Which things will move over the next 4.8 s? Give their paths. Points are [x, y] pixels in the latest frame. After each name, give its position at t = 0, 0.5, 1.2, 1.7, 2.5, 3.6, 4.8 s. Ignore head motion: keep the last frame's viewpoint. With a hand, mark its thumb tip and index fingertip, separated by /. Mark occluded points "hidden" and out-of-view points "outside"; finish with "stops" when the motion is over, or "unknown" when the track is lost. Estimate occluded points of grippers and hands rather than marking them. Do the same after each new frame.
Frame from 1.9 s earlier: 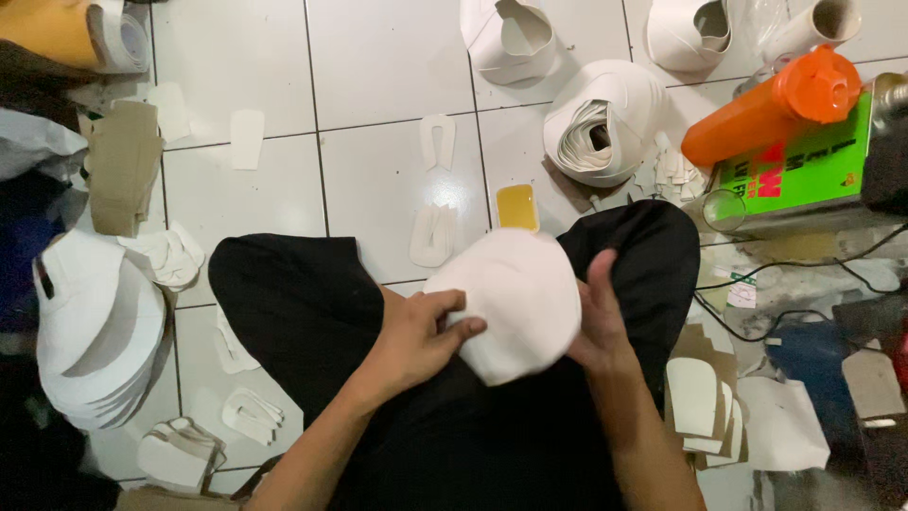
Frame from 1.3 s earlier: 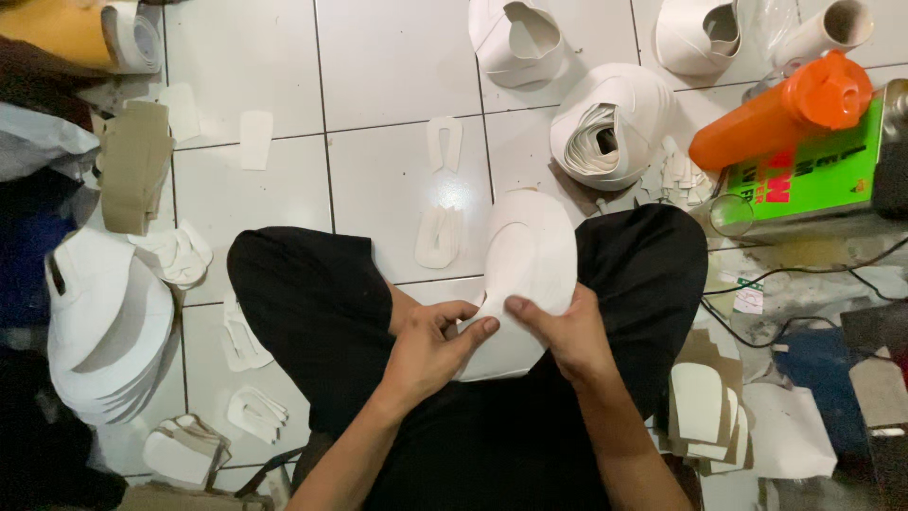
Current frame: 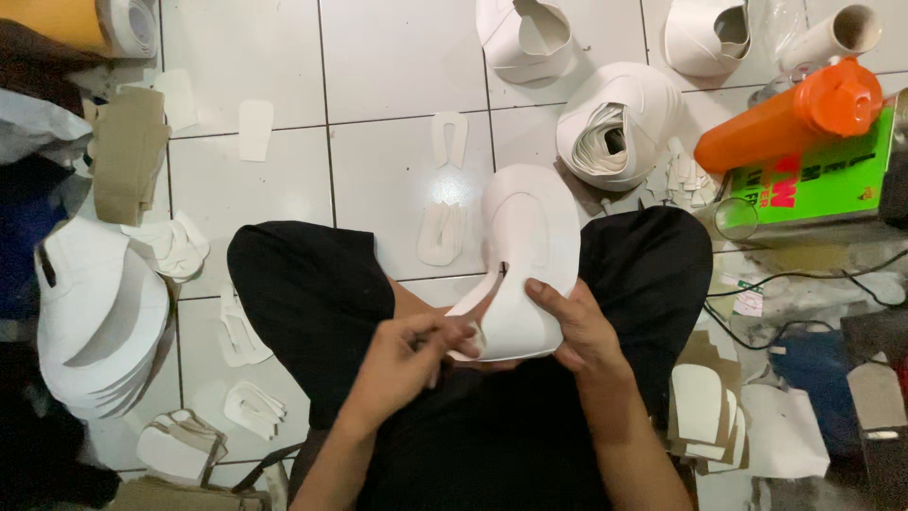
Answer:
white shoe upper: [528, 267] [466, 283] [446, 265] [604, 194] outside [708, 21] [708, 21]
white shoe upper: [524, 34] [524, 34] [524, 34] [524, 34] [524, 34] [329, 145] [339, 352]
white U-shaped eyelet piece: [450, 138] [450, 138] [450, 138] [450, 138] [450, 138] [450, 138] [450, 114]
left hand: [463, 335]/[471, 357] [472, 301]/[471, 265] [448, 278]/[448, 262] [344, 271]/[353, 263] [286, 261]/[270, 248] [192, 273]/[255, 258] [291, 300]/[316, 302]
right hand: [533, 292]/[524, 264] [549, 265]/[566, 238] [499, 343]/[497, 320] [640, 163]/[639, 156] [735, 26]/[721, 21] [331, 229]/[314, 200] [461, 122]/[463, 123]

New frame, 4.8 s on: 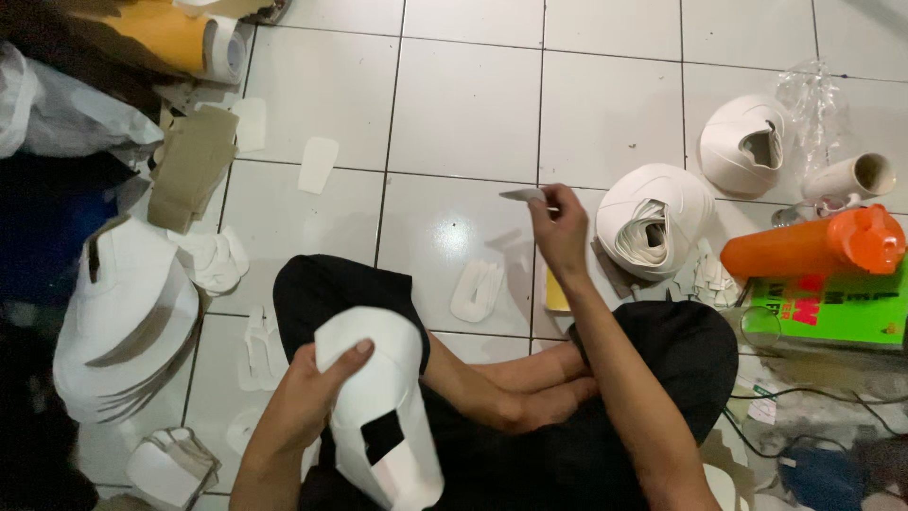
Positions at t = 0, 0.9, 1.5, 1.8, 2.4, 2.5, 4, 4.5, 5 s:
white shoe upper: [380, 402] [553, 392] [566, 386] [571, 389] [573, 392] [567, 390] [566, 417] [563, 435] [566, 417]
white U-shaped eyelet piece: [525, 196] [570, 477] [567, 468] [568, 466] [567, 468] [587, 478] [626, 479] [638, 500] [624, 475]
left hand: [369, 350]/[383, 354] [568, 374]/[536, 420] [580, 376]/[536, 423] [585, 379]/[540, 427] [619, 429]/[608, 422] [585, 464]/[557, 432] [560, 482]/[560, 473] [556, 467]/[564, 452] [580, 493]/[572, 457]
right hand: [536, 206]/[537, 206] [584, 479]/[585, 456] [573, 462]/[572, 474] [575, 461]/[576, 468] [572, 458]/[584, 475] [570, 452]/[587, 478] [585, 481]/[591, 475] [633, 504]/[596, 491] [579, 480]/[585, 472]

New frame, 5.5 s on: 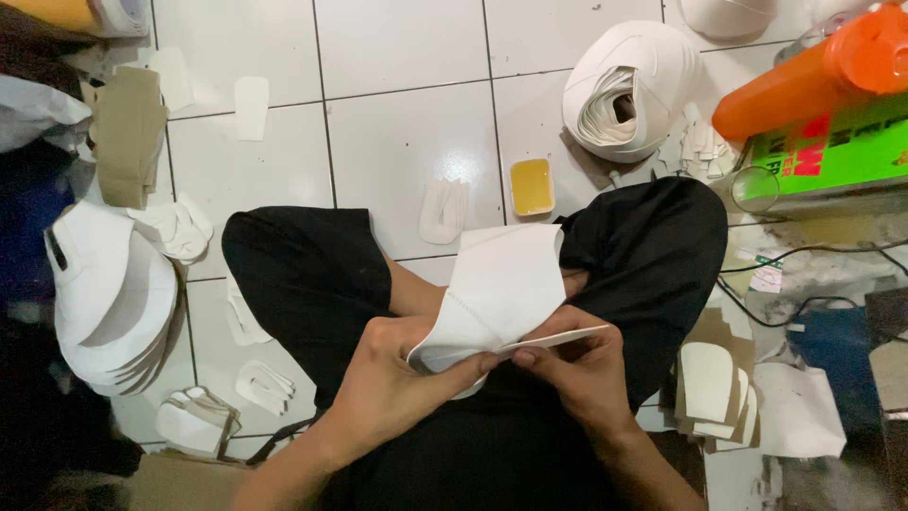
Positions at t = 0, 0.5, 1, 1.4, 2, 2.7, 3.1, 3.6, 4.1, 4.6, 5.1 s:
white shoe upper: [494, 304] [483, 301] [471, 324] [466, 337] [466, 343] [464, 344] [476, 326] [477, 310] [472, 335] stops
white U-shaped eyelet piece: [533, 343] [513, 347] [501, 359] [498, 368] [496, 375] [507, 367] [510, 345] [513, 318] hidden hidden hidden
left hand: [494, 369]/[478, 371] [480, 379]/[455, 379] [485, 386]/[484, 351] [479, 400]/[479, 364] [474, 410]/[464, 385] [477, 399]/[484, 362] [489, 368]/[497, 340] [488, 354]/[491, 322] [466, 320]/[485, 322] [469, 324]/[468, 356] [477, 333]/[469, 356]
right hand: [516, 362]/[536, 354] [522, 358]/[531, 350] [518, 373]/[524, 357] [519, 372]/[554, 373] [513, 376]/[542, 340] [533, 343]/[536, 339] [513, 330]/[519, 334] [496, 323]/[503, 292] [489, 357]/[482, 334] [478, 351]/[474, 335] [484, 337]/[532, 357]

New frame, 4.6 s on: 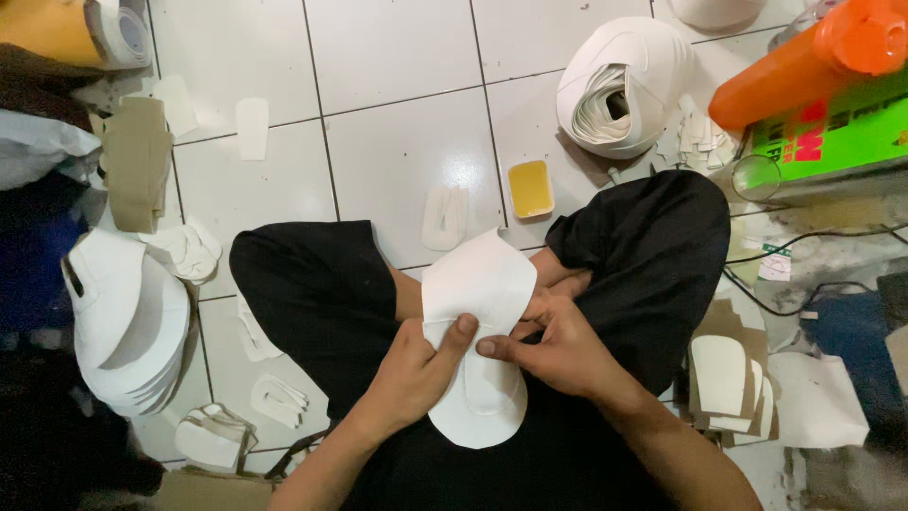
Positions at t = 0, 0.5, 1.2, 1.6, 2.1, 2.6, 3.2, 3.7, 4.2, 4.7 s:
white shoe upper: [477, 334] [477, 335] [467, 318] [467, 330] [454, 353] [446, 278] [441, 281] [441, 286] [448, 289] [452, 289]
white U-shaped eyelet piece: hidden hidden [507, 332] [513, 333] [497, 364] [502, 305] [477, 302] [479, 303] [491, 300] [507, 297]
left hand: [469, 329]/[472, 361] [477, 337]/[471, 360] [480, 366]/[476, 324] [484, 346]/[475, 320] [483, 354]/[473, 313] [470, 334]/[461, 285] [472, 337]/[464, 337] [471, 338]/[459, 330] [458, 329]/[460, 318] [464, 325]/[465, 289]
right hand: [480, 355]/[476, 339] [486, 341]/[535, 359] [534, 319]/[533, 319] [542, 302]/[521, 321] [502, 396]/[494, 367] [489, 325]/[496, 295] [491, 337]/[481, 302] [491, 345]/[477, 304] [516, 324]/[495, 311] [497, 313]/[498, 292]

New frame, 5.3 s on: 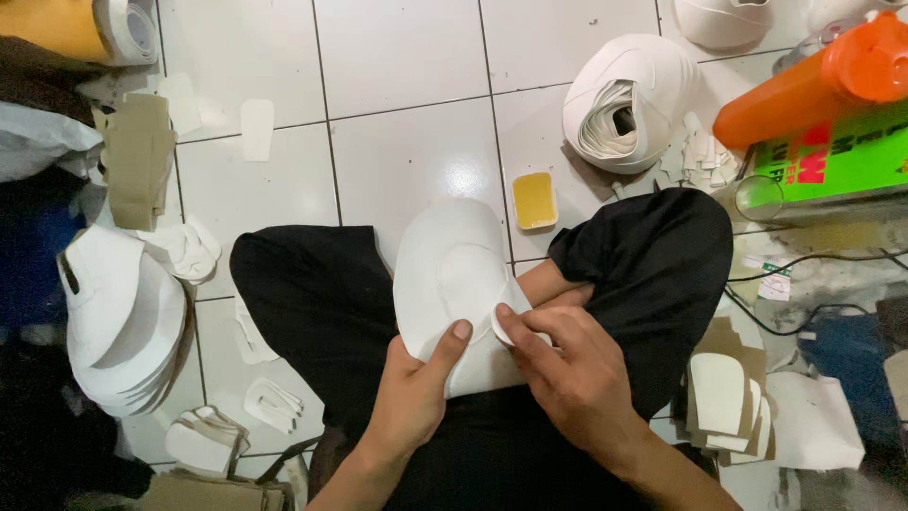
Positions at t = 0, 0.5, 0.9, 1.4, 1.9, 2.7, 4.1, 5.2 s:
white shoe upper: [457, 295] [456, 305] [443, 302] [450, 303] [456, 312] [454, 299] [458, 288] [439, 275]
white U-shaped eyelet piece: [508, 312] [504, 315] [501, 313] [509, 332] [515, 350] [506, 345] [505, 339] [492, 315]
left hand: [466, 335]/[477, 309] [466, 341]/[483, 328] [473, 337]/[467, 318] [462, 337]/[456, 361] [469, 323]/[431, 292] [479, 328]/[458, 314] [477, 303]/[452, 297] [487, 304]/[450, 295]
right hand: [515, 345]/[502, 317] [515, 371]/[494, 327] [498, 381]/[483, 328] [489, 380]/[486, 317] [492, 333]/[502, 325] [490, 328]/[497, 317] [500, 333]/[501, 323] [502, 343]/[497, 329]

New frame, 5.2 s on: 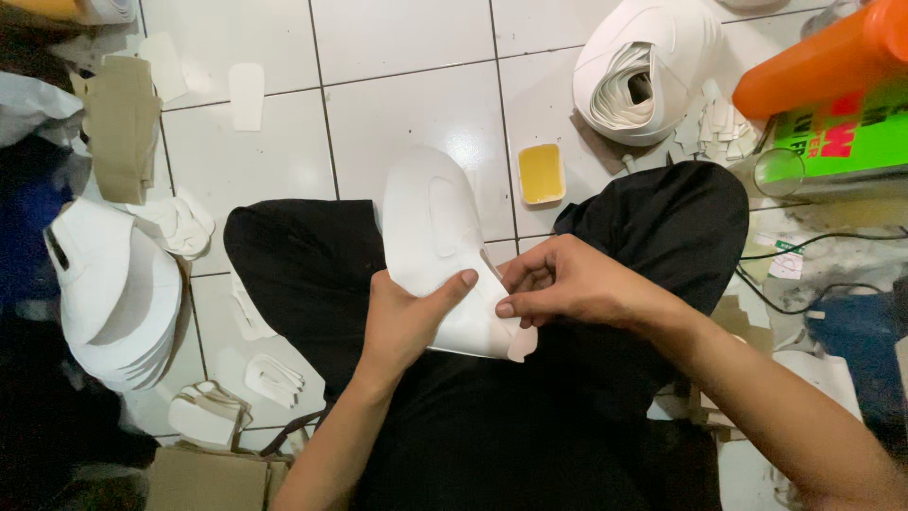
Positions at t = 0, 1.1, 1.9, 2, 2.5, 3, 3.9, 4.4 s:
white shoe upper: [440, 253] [449, 253] [478, 285] [476, 264] [507, 264] [518, 289] [526, 315] [515, 311]
white U-shaped eyelet piece: [495, 295] [495, 287] [491, 260] [487, 259] [490, 269] hidden hidden hidden
left hand: [490, 284]/[451, 274] [462, 293]/[481, 278] [449, 315]/[468, 255] [455, 314]/[472, 251] [457, 300]/[435, 266] [492, 294]/[498, 278] [506, 290]/[507, 292] [515, 333]/[522, 319]
right hand: [505, 325]/[500, 310] [493, 287]/[489, 299] [569, 310]/[626, 193] [648, 288]/[586, 228] [523, 305]/[530, 272] [507, 334]/[516, 305] [537, 306]/[535, 278] [522, 305]/[525, 292]

